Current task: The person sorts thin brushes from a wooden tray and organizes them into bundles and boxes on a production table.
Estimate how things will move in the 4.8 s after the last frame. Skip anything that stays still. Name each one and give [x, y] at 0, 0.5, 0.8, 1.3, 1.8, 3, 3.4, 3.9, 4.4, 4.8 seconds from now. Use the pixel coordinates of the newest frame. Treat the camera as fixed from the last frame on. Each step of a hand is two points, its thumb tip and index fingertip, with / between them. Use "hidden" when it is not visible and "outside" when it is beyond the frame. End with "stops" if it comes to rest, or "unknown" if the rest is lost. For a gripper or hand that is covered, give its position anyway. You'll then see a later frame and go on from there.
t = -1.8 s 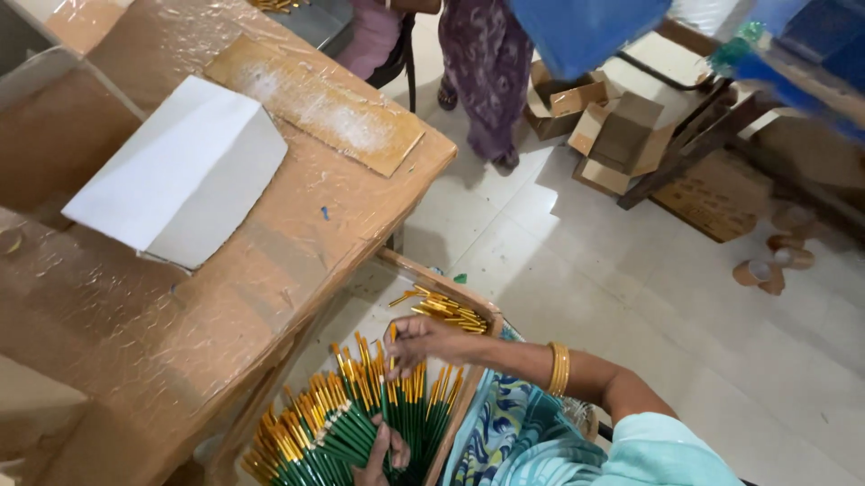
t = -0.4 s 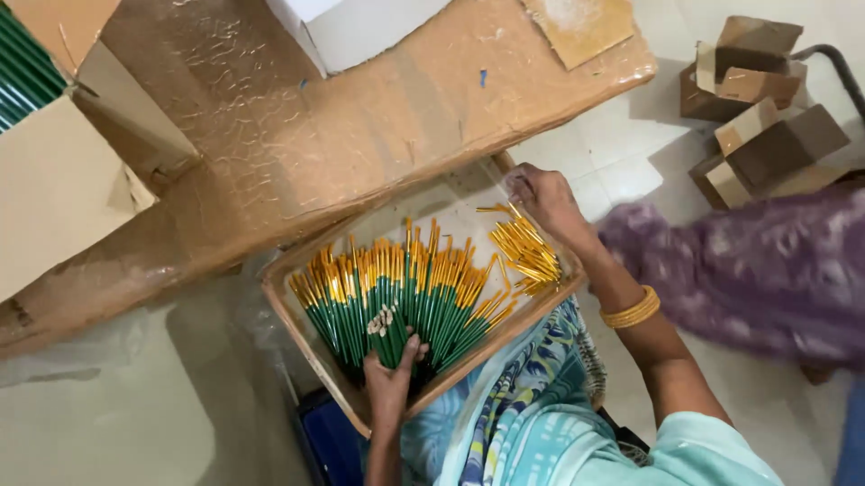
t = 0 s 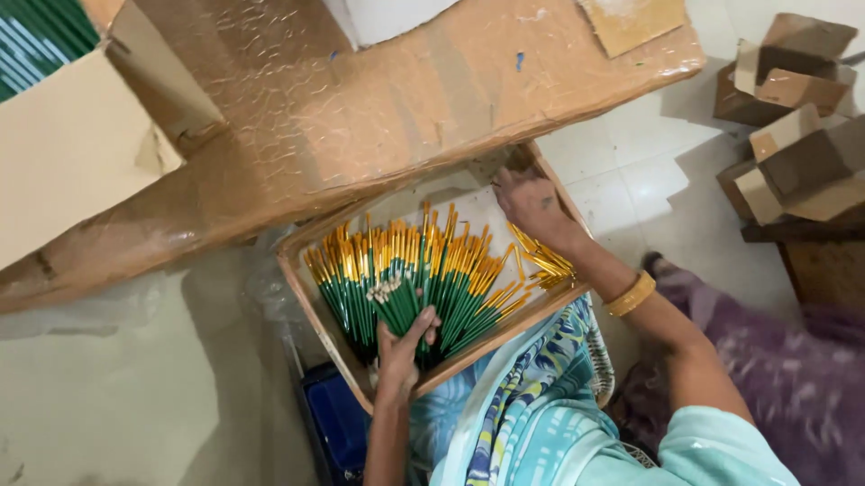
bundle of green brush handles: [397, 309] [417, 296] [442, 318] [393, 312] [429, 295] [382, 330] [389, 315] [412, 296] [434, 300] [438, 304]
gold brush tip: hidden [481, 245] [482, 265] hidden hidden hidden hidden hidden hidden hidden
gold brush tip: hidden hidden hidden hidden hidden hidden [507, 190] [476, 245] hidden hidden
left hand: [429, 310]/[423, 294] [451, 303]/[451, 289] [447, 325]/[438, 304] [424, 320]/[421, 307] [463, 302]/[461, 290] [406, 332]/[402, 326] [421, 316]/[416, 305] [444, 303]/[446, 290] [438, 310]/[430, 284] [448, 312]/[437, 301]
right hand: [501, 196]/[502, 186] [480, 241]/[476, 246] [480, 263]/[478, 271] [498, 211]/[497, 204] [498, 241]/[495, 246] [519, 226]/[521, 207] [514, 208]/[515, 197] [480, 236]/[476, 242] [520, 283]/[523, 281] [511, 253]/[512, 238]

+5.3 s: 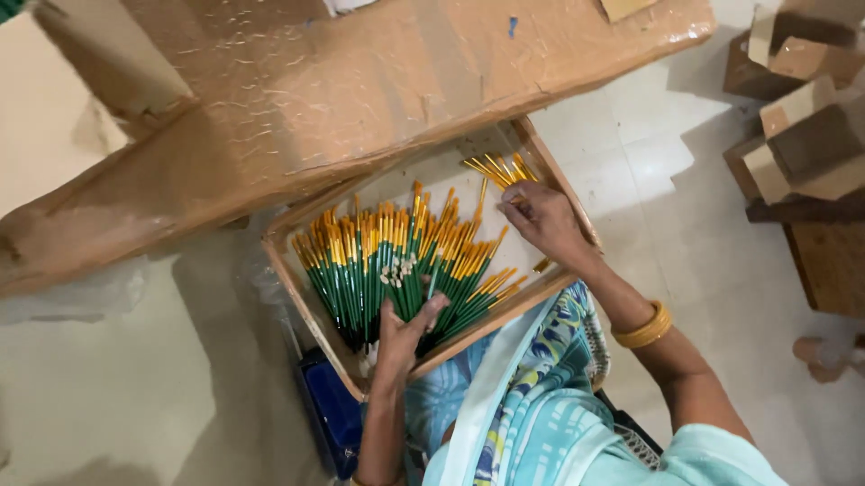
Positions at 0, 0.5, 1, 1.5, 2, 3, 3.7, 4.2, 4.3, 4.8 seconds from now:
bundle of green brush handles: [404, 290] [417, 281] [390, 303] [407, 288] [432, 307] [399, 285] [388, 300] [403, 277] [405, 278] [422, 313]
left hand: [437, 299]/[427, 280] [455, 293]/[456, 282] [415, 304]/[411, 291] [440, 297]/[442, 280] [434, 313]/[426, 294] [436, 295]/[436, 281] [411, 304]/[410, 286] [436, 291]/[438, 273] [437, 292]/[439, 276] [419, 322]/[414, 298]
right hand: [502, 210]/[506, 203] [487, 234]/[485, 237] [492, 186]/[481, 172] [477, 227]/[473, 232] [460, 234]/[461, 237] [455, 238]/[454, 242] [490, 149]/[489, 140] [472, 214]/[469, 221] [471, 220]/[468, 227] [462, 229]/[464, 230]

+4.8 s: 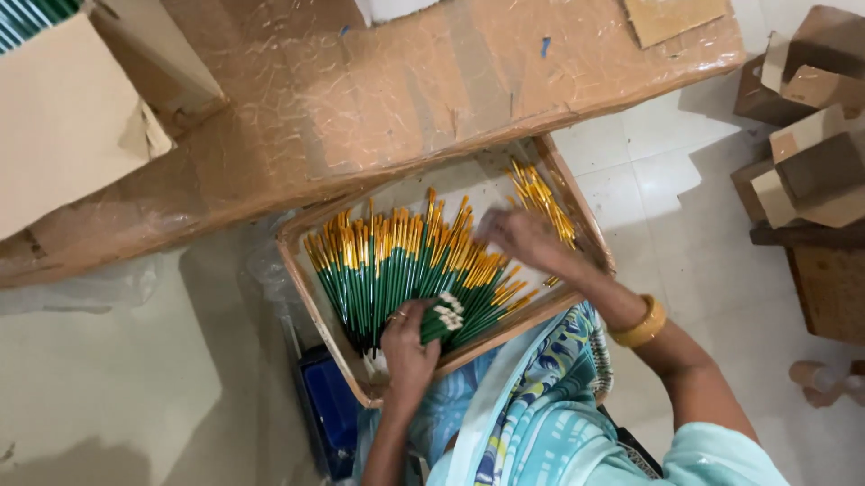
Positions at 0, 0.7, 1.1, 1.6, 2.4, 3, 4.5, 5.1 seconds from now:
bundle of green brush handles: [438, 319] [413, 286] [426, 295] [407, 322] [412, 295] [401, 315] [401, 316] [410, 300]
gold brush tip: hidden [489, 226] [486, 244] hidden hidden hidden hidden hidden
left hand: [434, 328]/[431, 303] [444, 300]/[448, 283] [458, 303]/[456, 289] [423, 327]/[416, 313] [448, 303]/[452, 286] [406, 321]/[398, 306] [416, 319]/[411, 306] [443, 308]/[449, 293]
right hand: [481, 238]/[482, 240] [492, 219]/[489, 222] [485, 237]/[486, 243] [513, 173]/[516, 167] [483, 240]/[482, 246] [537, 245]/[534, 229] [519, 241]/[521, 226] [492, 237]/[488, 238]

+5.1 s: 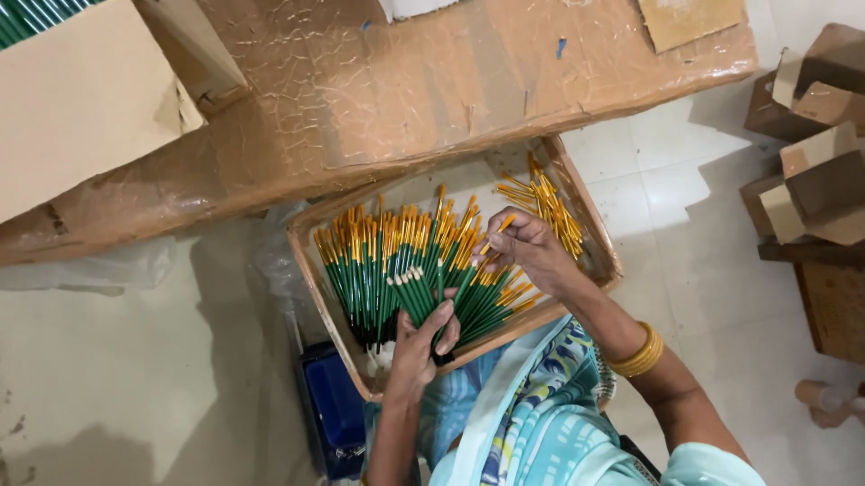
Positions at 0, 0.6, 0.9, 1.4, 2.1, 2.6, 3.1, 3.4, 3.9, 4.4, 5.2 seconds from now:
bundle of green brush handles: [415, 298] [424, 315] [393, 310] [426, 293] [407, 308] [421, 293] [445, 307] [401, 316] [417, 292] [430, 312] [416, 295]
gold brush tip: hidden hidden hidden hidden hidden [487, 240] [478, 256] hidden hidden hidden hidden
left hand: [448, 306]/[454, 291] [425, 326]/[419, 311] [414, 312]/[404, 296] [455, 303]/[460, 287] [423, 316]/[420, 305] [450, 304]/[452, 287] [449, 310]/[447, 294] [419, 318]/[419, 303] [447, 303]/[452, 285] [442, 312]/[441, 295] [444, 309]/[450, 293]
right hand: [497, 236]/[493, 237] [496, 229]/[504, 220] [524, 199]/[519, 189] [502, 233]/[494, 235] [491, 207]/[495, 196] [486, 233]/[482, 240] [475, 251]/[474, 259] [520, 190]/[513, 177] [485, 233]/[482, 235] [471, 249]/[474, 252] [483, 238]/[481, 239]

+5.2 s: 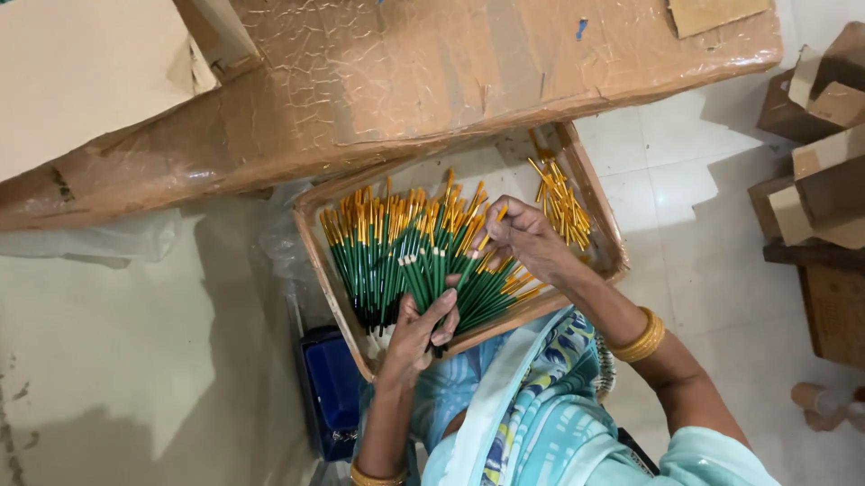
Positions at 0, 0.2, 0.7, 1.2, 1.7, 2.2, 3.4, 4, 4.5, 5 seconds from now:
bundle of green brush handles: [423, 281] [425, 281] [403, 301] [428, 276] [433, 289] [393, 292] [384, 307] [429, 278] [439, 296] [392, 295]
left hand: [451, 296]/[457, 280] [457, 295]/[461, 281] [416, 310]/[413, 296] [454, 289]/[462, 275] [433, 305]/[430, 282] [412, 297]/[414, 282] [403, 302]/[404, 288] [456, 288]/[462, 269] [433, 305]/[439, 269] [406, 304]/[407, 294]
right hand: [494, 225]/[491, 227] [487, 240]/[488, 241] [530, 179]/[530, 169] [501, 217]/[497, 223] [499, 221]/[499, 224] [479, 175]/[478, 171] [527, 154]/[528, 147] [498, 215]/[494, 221] [496, 224]/[496, 226] [537, 174]/[535, 170]

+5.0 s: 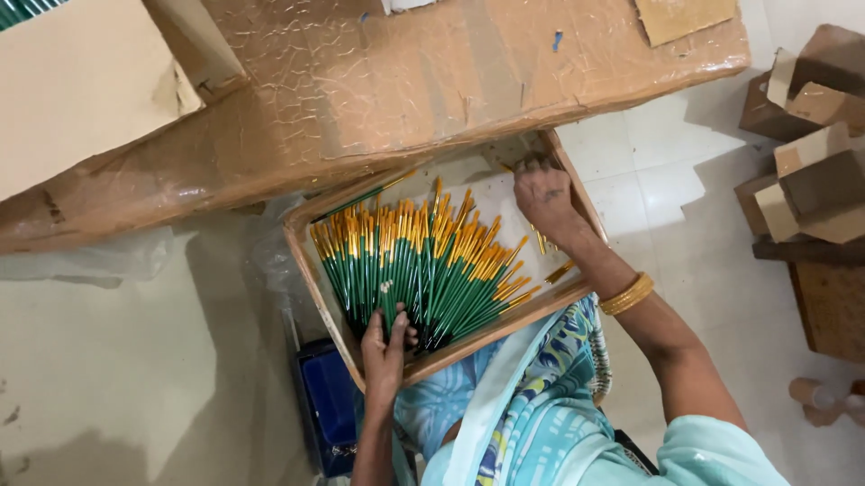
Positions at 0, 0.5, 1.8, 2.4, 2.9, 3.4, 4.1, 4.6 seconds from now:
bundle of green brush handles: [388, 306] [413, 287] [416, 291] [424, 301] [384, 307] [422, 294] [380, 314] [344, 325]
gold brush tip: hidden hidden [485, 211] [469, 257] hidden hidden hidden hidden
left hand: [401, 315]/[403, 306] [430, 293]/[436, 276] [427, 305]/[429, 282] [444, 305]/[446, 289] [398, 320]/[399, 304] [441, 301]/[453, 288] [390, 311]/[391, 290] [359, 309]/[373, 313]
right hand: [526, 183]/[525, 179] [496, 206]/[495, 206] [480, 222]/[477, 221] [466, 263]/[465, 267] [532, 188]/[533, 181] [483, 240]/[479, 242] [510, 231]/[520, 225] [543, 229]/[541, 220]

